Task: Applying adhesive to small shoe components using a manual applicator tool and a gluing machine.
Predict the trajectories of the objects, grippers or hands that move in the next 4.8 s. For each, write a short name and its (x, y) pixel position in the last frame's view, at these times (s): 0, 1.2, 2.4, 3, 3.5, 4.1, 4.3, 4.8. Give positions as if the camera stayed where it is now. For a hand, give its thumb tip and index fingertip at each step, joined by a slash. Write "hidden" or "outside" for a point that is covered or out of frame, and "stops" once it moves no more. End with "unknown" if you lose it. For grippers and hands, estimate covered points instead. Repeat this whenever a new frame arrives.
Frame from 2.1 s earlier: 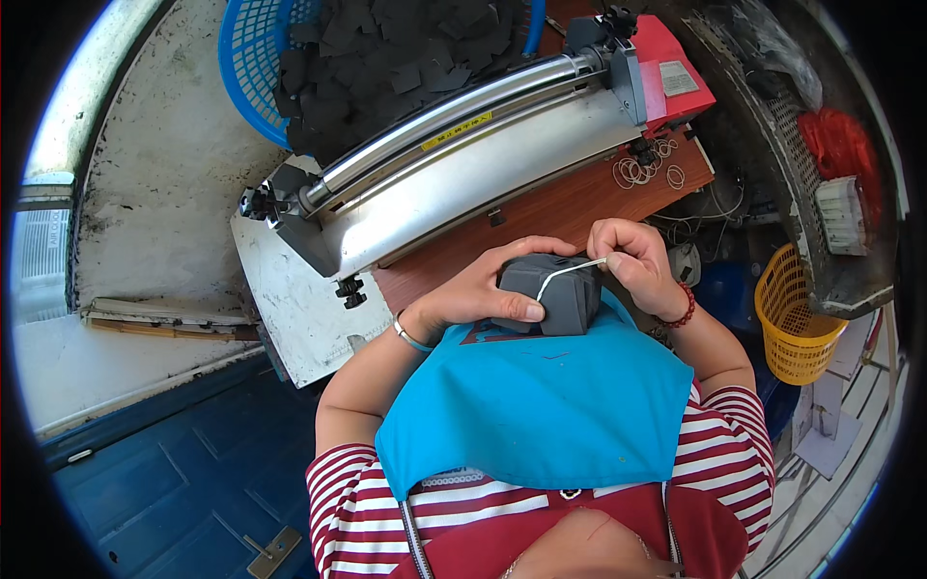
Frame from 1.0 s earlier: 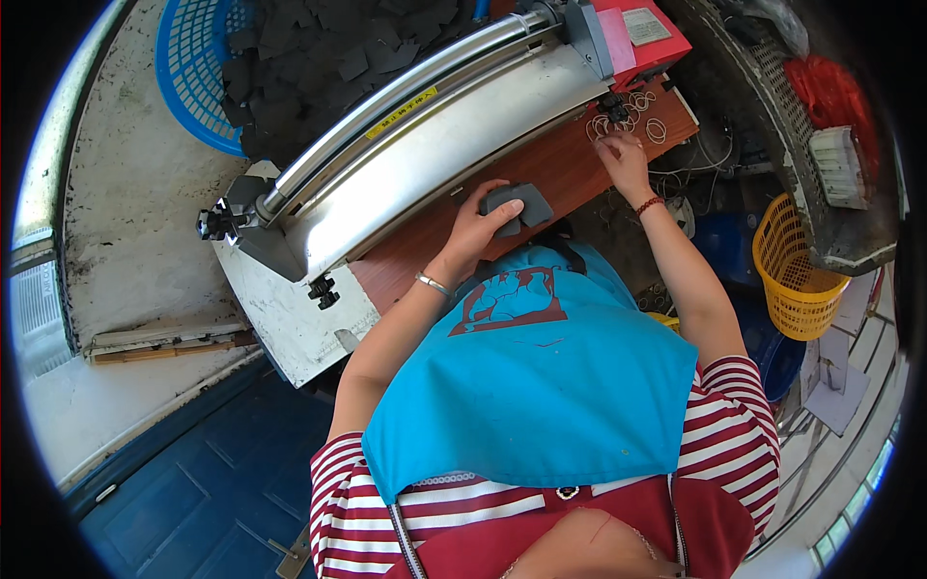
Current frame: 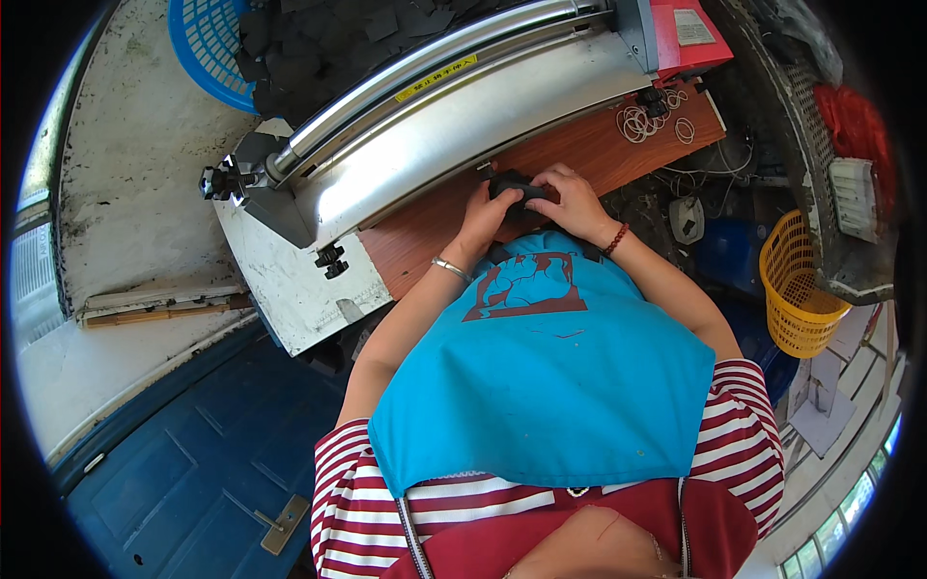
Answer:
stack of black shoe pieces: (519, 193) (502, 156) (420, 154) (401, 155) (387, 152) (371, 151) (366, 152) (386, 137)
black notched shoe piece: hidden hidden hidden hidden hidden (419, 135) (466, 117) hidden
left hand: (517, 193)/(499, 168) (502, 165)/(485, 163) (425, 152)/(431, 128) (399, 154)/(404, 136) (390, 147)/(398, 128) (375, 150)/(375, 129) (366, 152)/(365, 132) (390, 136)/(393, 115)
right hand: (533, 208)/(534, 185) (522, 173)/(510, 158) (491, 146)/(493, 147) (488, 129)/(498, 140) (448, 116)/(472, 129) (447, 135)/(466, 149) (488, 105)/(506, 119) (450, 114)/(477, 133)

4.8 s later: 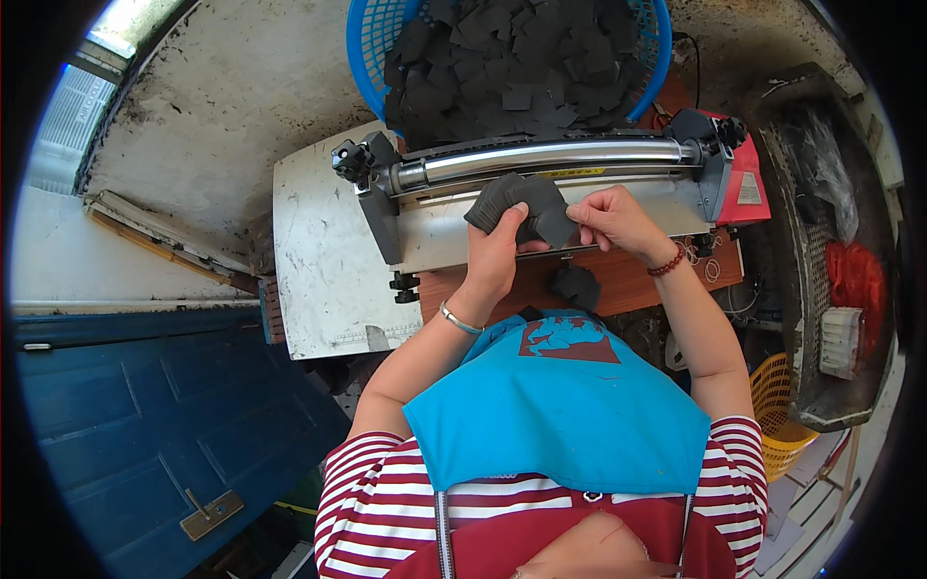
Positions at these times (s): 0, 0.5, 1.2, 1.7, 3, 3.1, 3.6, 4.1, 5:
stack of black shoe pieces: (514, 206) (515, 206) (504, 202) (495, 201) (507, 202) (501, 203) (513, 205) (518, 202) (509, 208)
black notched shoe piece: (550, 214) (574, 196) hidden hidden hidden hidden hidden hidden hidden
black notched shoe piece: hidden hidden hidden hidden (548, 213) (570, 213) hidden hidden hidden
right hand: (569, 210)/(581, 233) (583, 185)/(595, 208) (585, 208)/(602, 228) (578, 212)/(593, 232) (564, 206)/(579, 231) (581, 210)/(597, 232) (559, 211)/(571, 236) (556, 208)/(571, 232) (570, 212)/(581, 237)

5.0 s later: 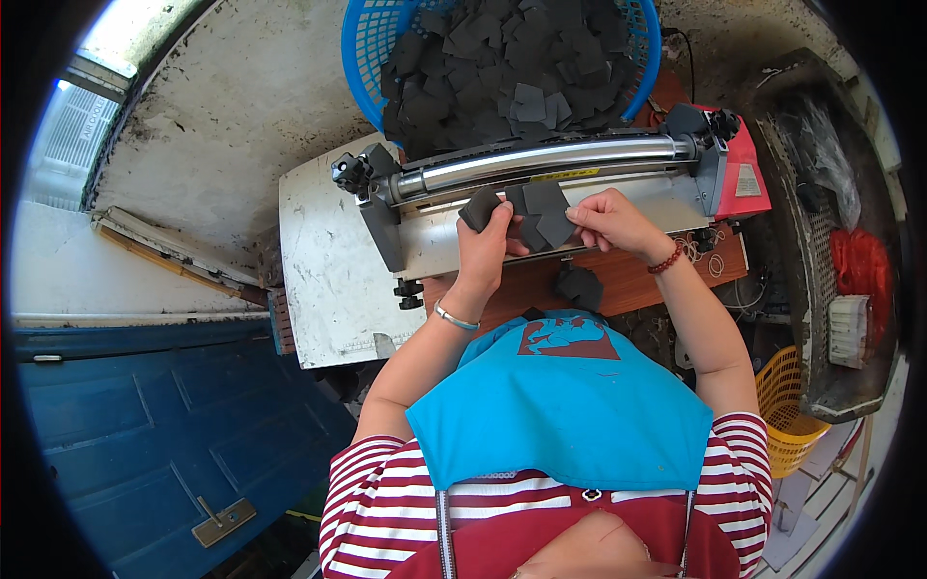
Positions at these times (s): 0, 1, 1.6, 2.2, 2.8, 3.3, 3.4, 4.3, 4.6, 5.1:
stack of black shoe pieces: (507, 211) (520, 209) (516, 214) (508, 211) (513, 208) (520, 212) (513, 213) (527, 214) (501, 208) (561, 227)
left hand: (508, 205)/(508, 195) (534, 203)/(545, 198) (515, 203)/(524, 199) (499, 200)/(510, 204) (506, 198)/(514, 205) (520, 214)/(525, 209) (516, 216)/(520, 210) (533, 209)/(537, 206) (518, 203)/(535, 200) (526, 215)/(545, 206)
right hand: (567, 213)/(580, 237) (553, 204)/(558, 215) (556, 214)/(549, 225) (577, 220)/(593, 244) (589, 207)/(602, 227) (561, 205)/(570, 226) (570, 205)/(580, 226) (566, 201)/(579, 227) (587, 198)/(603, 220) (575, 219)/(589, 241)

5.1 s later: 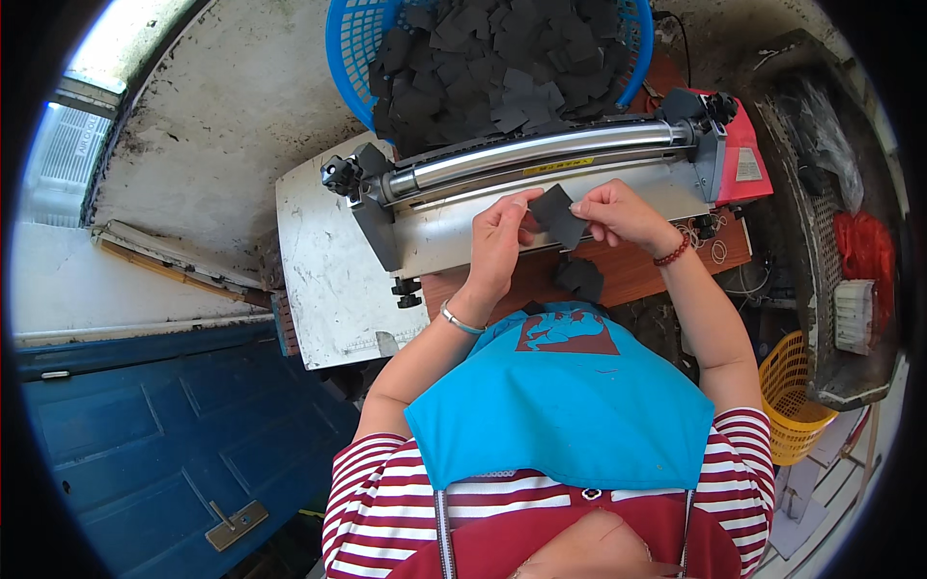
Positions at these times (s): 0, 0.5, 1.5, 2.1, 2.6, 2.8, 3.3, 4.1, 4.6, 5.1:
stack of black shoe pieces: (579, 278) (579, 278) (576, 277) (582, 279) (601, 285) (598, 266) (587, 255) (549, 217) (527, 214) (516, 213)
left hand: (519, 204)/(539, 195) (545, 304)/(552, 303) (562, 288)/(564, 296) (565, 293)/(560, 295) (594, 275)/(597, 277) (599, 264)/(581, 254) (594, 241)/(604, 232) (541, 210)/(546, 203) (523, 207)/(526, 198) (508, 203)/(510, 194)
right hand: (570, 206)/(586, 229) (591, 244)/(604, 256) (583, 288)/(592, 272) (588, 285)/(595, 276) (615, 286)/(604, 278) (608, 275)/(599, 263) (614, 253)/(596, 256) (596, 230)/(594, 240) (573, 222)/(578, 236) (565, 224)/(569, 241)

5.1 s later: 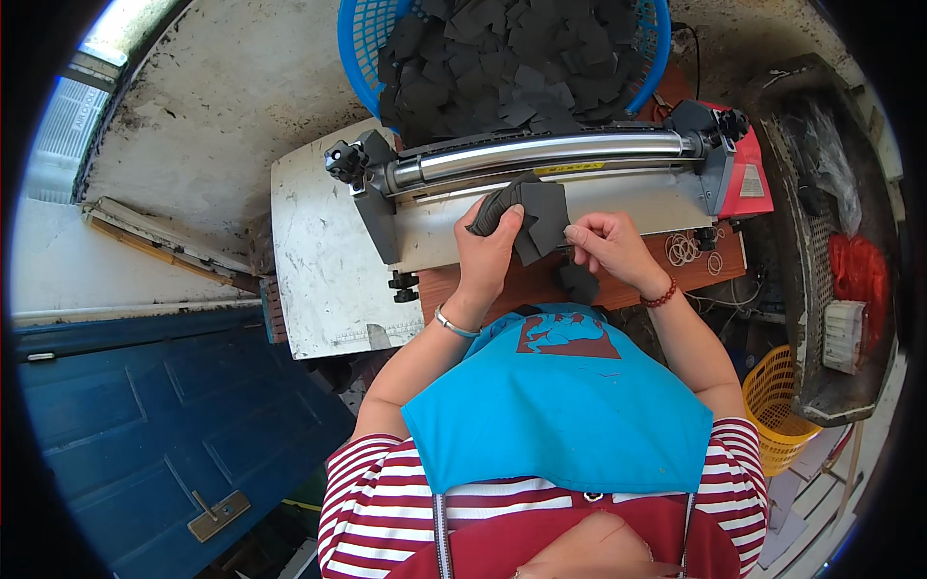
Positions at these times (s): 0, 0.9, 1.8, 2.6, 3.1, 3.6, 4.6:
stack of black shoe pieces: (523, 217) (505, 206) (519, 206) (502, 211) (508, 214) (523, 218) (524, 207)
black notched shoe piece: hidden hidden hidden hidden (569, 212) (568, 181) hidden
right hand: (570, 232)/(573, 249) (593, 209)/(608, 231) (563, 201)/(574, 224) (593, 200)/(603, 219) (585, 209)/(594, 229) (584, 182)/(590, 206) (576, 197)/(591, 221)

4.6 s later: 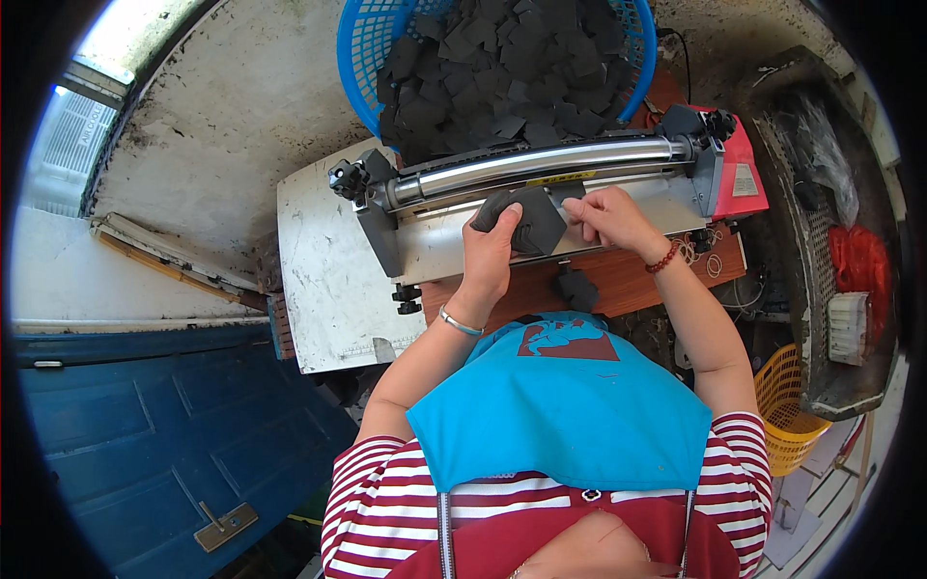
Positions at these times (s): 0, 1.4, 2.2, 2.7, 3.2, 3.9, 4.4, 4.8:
stack of black shoe pieces: (520, 219) (520, 216) (502, 215) (535, 218) (550, 216) (536, 210) (537, 214) (513, 210)
left hand: (513, 208)/(519, 201) (516, 208)/(525, 192) (509, 206)/(518, 192) (543, 213)/(551, 208) (546, 215)/(545, 210) (515, 208)/(528, 226) (517, 211)/(526, 227) (503, 209)/(511, 214)
right hand: (570, 206)/(587, 229) (564, 218)/(576, 239) (583, 214)/(594, 235) (551, 226)/(554, 229) (567, 225)/(565, 235) (574, 195)/(586, 224) (574, 215)/(584, 240) (584, 215)/(598, 237)

